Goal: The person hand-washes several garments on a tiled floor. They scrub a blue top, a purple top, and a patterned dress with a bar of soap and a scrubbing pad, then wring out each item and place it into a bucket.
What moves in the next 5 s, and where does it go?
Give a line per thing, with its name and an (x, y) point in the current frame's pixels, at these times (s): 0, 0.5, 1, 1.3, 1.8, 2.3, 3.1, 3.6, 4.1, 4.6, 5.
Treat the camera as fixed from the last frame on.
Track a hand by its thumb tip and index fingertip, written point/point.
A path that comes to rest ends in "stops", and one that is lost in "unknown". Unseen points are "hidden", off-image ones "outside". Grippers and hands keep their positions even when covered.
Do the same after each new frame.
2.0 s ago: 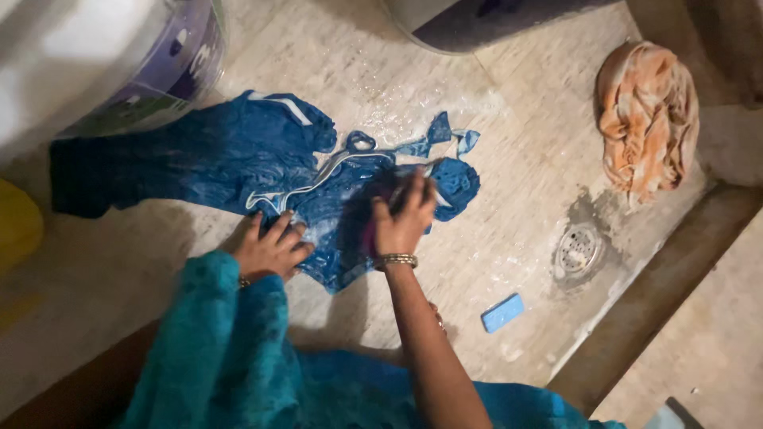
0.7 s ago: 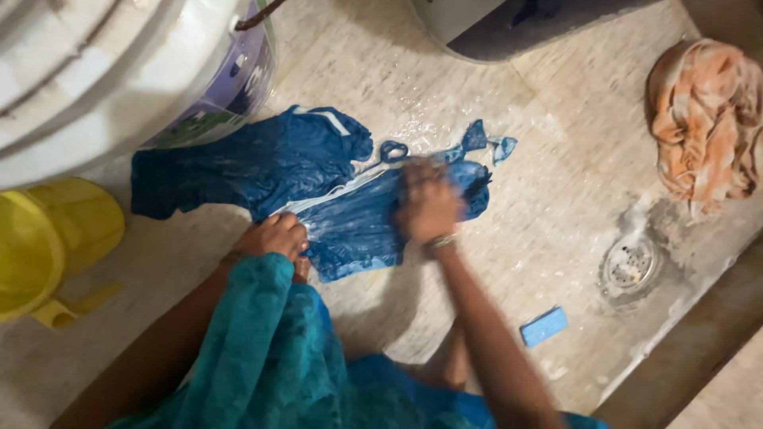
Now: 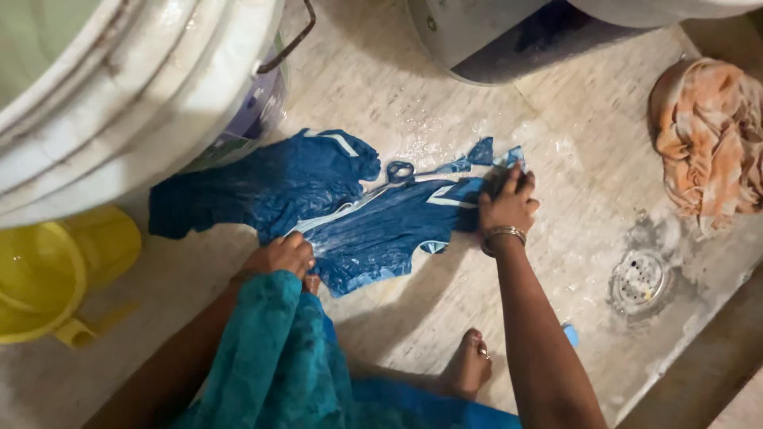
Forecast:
blue blouse with white trim: (340, 212) (339, 209) (331, 177) (337, 181) (541, 284) (565, 227) (454, 188) (427, 218) (420, 254) (446, 216) (452, 231)
dark oval scrubbing brush: (501, 185) (507, 151) (511, 263) (510, 268) (495, 343) (495, 368) (426, 230) (476, 186) (442, 207) (445, 231) (545, 228)
left hand: (308, 259)/(306, 256) (304, 257)/(302, 255) (277, 199)/(256, 188) (273, 239)/(267, 203) (596, 233)/(631, 216) (467, 224)/(468, 202) (391, 285)/(377, 282) (402, 308)/(388, 305) (388, 312)/(381, 311) (389, 307)/(383, 309) (403, 319)/(397, 300)
right hand: (476, 190)/(509, 154) (479, 166)/(520, 144) (491, 273)/(531, 255) (489, 273)/(531, 256) (493, 318)/(541, 316) (493, 328)/(548, 332) (412, 266)/(409, 226) (464, 224)/(465, 209) (433, 242)/(431, 227) (446, 252)/(443, 234) (524, 221)/(571, 214)

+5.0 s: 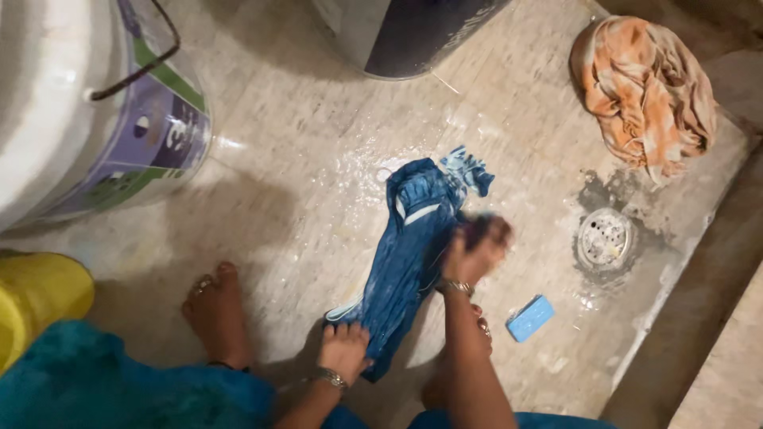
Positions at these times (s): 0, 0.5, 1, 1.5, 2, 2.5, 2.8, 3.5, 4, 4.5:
blue blouse with white trim: (403, 256) (438, 216) (451, 190) (419, 219) (384, 271) (407, 233) (399, 260) (404, 275) (357, 273) (369, 241)
dark oval scrubbing brush: (479, 232) (510, 260) (512, 262) (457, 260) (395, 237) (380, 264) (475, 209) (506, 295) stops
left hand: (371, 362)/(363, 342) (473, 268)/(464, 235) (393, 284)/(372, 248) (377, 315)/(387, 306) (344, 376)/(362, 331) (353, 354)/(365, 326) (363, 339)/(371, 327) (375, 315)/(376, 295) (236, 319)/(214, 299) (236, 259)/(223, 249)
right hand: (462, 230)/(502, 212) (487, 256)/(526, 249) (489, 263)/(531, 252) (439, 276)/(444, 246) (385, 261)/(374, 233) (390, 295)/(379, 269) (459, 225)/(471, 189) (393, 303)/(412, 283) (388, 327)/(394, 315) (426, 274)/(423, 274)

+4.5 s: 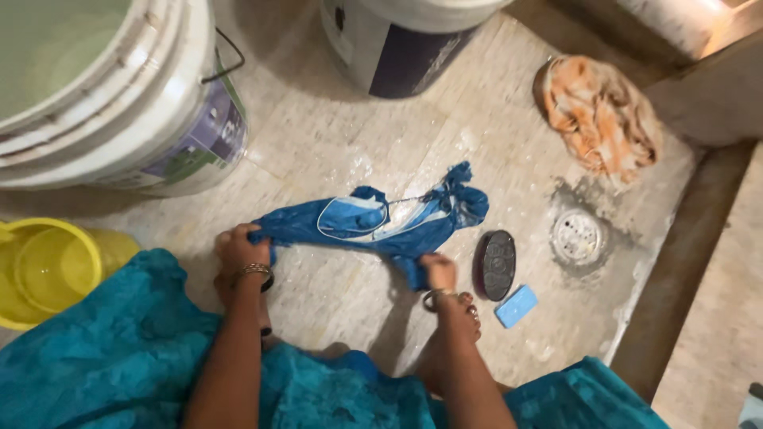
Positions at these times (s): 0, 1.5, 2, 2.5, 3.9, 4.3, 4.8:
blue blouse with white trim: (376, 226) (355, 163) (349, 167) (344, 171) (342, 172) (347, 177) (365, 156)
dark oval scrubbing brush: (496, 265) (484, 235) (358, 222) (413, 178) (371, 197) (326, 269) (449, 213)
left hand: (265, 238)/(256, 230) (304, 252)/(274, 222) (305, 249)/(271, 224) (302, 267)/(270, 228) (301, 274)/(277, 223) (290, 272)/(272, 232) (349, 200)/(351, 172)
right hand: (424, 256)/(422, 257) (467, 235)/(494, 216) (349, 240)/(351, 201) (387, 204)/(397, 171) (354, 222)/(362, 191) (319, 284)/(321, 253) (431, 217)/(453, 193)

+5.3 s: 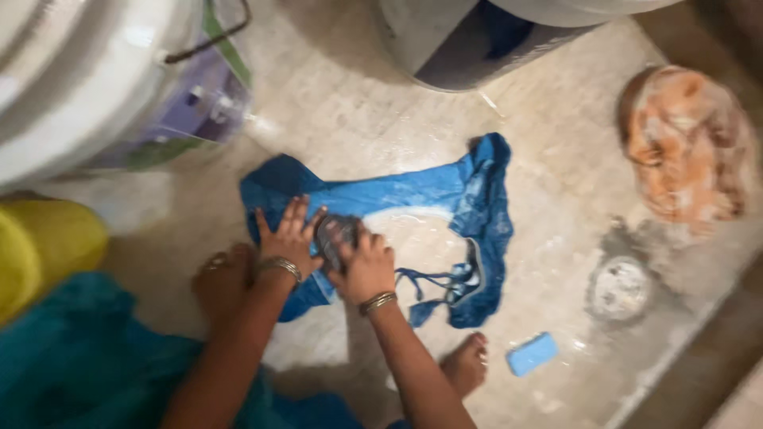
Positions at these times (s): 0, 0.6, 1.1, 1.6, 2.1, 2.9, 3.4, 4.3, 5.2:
blue blouse with white trim: (381, 194) (393, 200) (397, 200) (397, 201) (385, 194) (449, 319) outside outside outside
dark oval scrubbing brush: (339, 238) (328, 241) (319, 245) (553, 298) (528, 369) stops
white laundry bucket with navy label: (495, 36) (495, 36) (495, 36) (495, 36) (495, 36) (495, 36) (495, 36) outside outside
left hand: (330, 258)/(324, 208) (323, 268)/(313, 213) (307, 263)/(311, 221) (327, 270)/(318, 212) (320, 266)/(306, 236) outside/(399, 416) (408, 363)/(411, 311) outside (467, 178)/(454, 188)
right hand: (353, 257)/(369, 229) (324, 260)/(340, 221) (326, 262)/(344, 224) (544, 280)/(571, 279) (418, 297)/(444, 283) (664, 360)/(689, 351) outside outside (523, 277)/(535, 279)

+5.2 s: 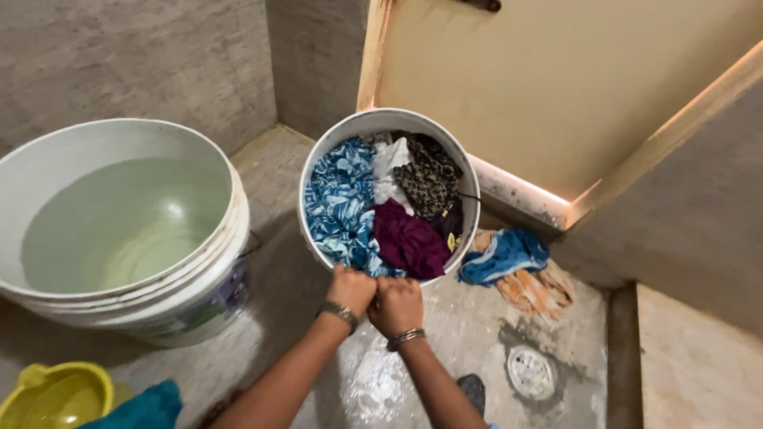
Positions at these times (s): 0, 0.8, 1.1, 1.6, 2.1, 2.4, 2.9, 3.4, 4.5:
white laundry bucket with navy label: (389, 200) (413, 235) (413, 230) (401, 186) (377, 174) (382, 217) stops
purple camisole top: (409, 241) (392, 249) (392, 245) (488, 277) (405, 327) (398, 346) (357, 420) outside (347, 395)
left hand: (363, 284)/(361, 290) (351, 300)/(347, 305) (356, 293)/(355, 293) (375, 258)/(374, 259) (382, 212)/(385, 203) (388, 362)/(388, 327) (364, 365)/(355, 358) (358, 405)/(360, 387) (207, 297)/(214, 293)
right hand: (373, 293)/(376, 292) (380, 286)/(378, 266) (387, 275)/(382, 261) (555, 264)/(571, 251) (417, 321)/(416, 319) (420, 330)/(411, 315) (398, 405)/(379, 398) outside/(382, 425) (471, 427)/outside

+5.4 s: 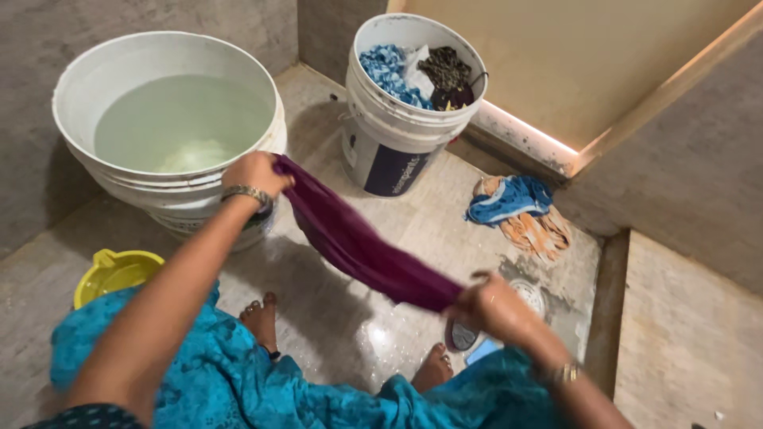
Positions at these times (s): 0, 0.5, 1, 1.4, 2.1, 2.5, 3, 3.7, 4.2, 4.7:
blue soap bar: (482, 352) (482, 352) (482, 352) (482, 352) (482, 352) (482, 352) (482, 352) (537, 315) (359, 287) hidden
purple camisole top: (358, 248) (395, 239) (417, 226) (395, 254) (403, 217) (396, 231) (388, 256) stops
left hand: (287, 183)/(277, 166) (300, 173)/(301, 162) (319, 184)/(322, 179) (310, 186)/(318, 177) (315, 143)/(308, 140) (300, 251)/(309, 240) (339, 255)/(336, 254) (347, 303)/(322, 265) (329, 312)/(317, 272) (314, 292)/(310, 268)
right hand: (449, 314)/(458, 314) (544, 303)/(545, 276) (550, 294)/(553, 267) (511, 305)/(510, 271) (529, 245)/(534, 216) (508, 296)/(498, 275) (498, 309)/(498, 311) (514, 312)/(547, 322) (346, 308)/(337, 288) (442, 252)/(442, 243)

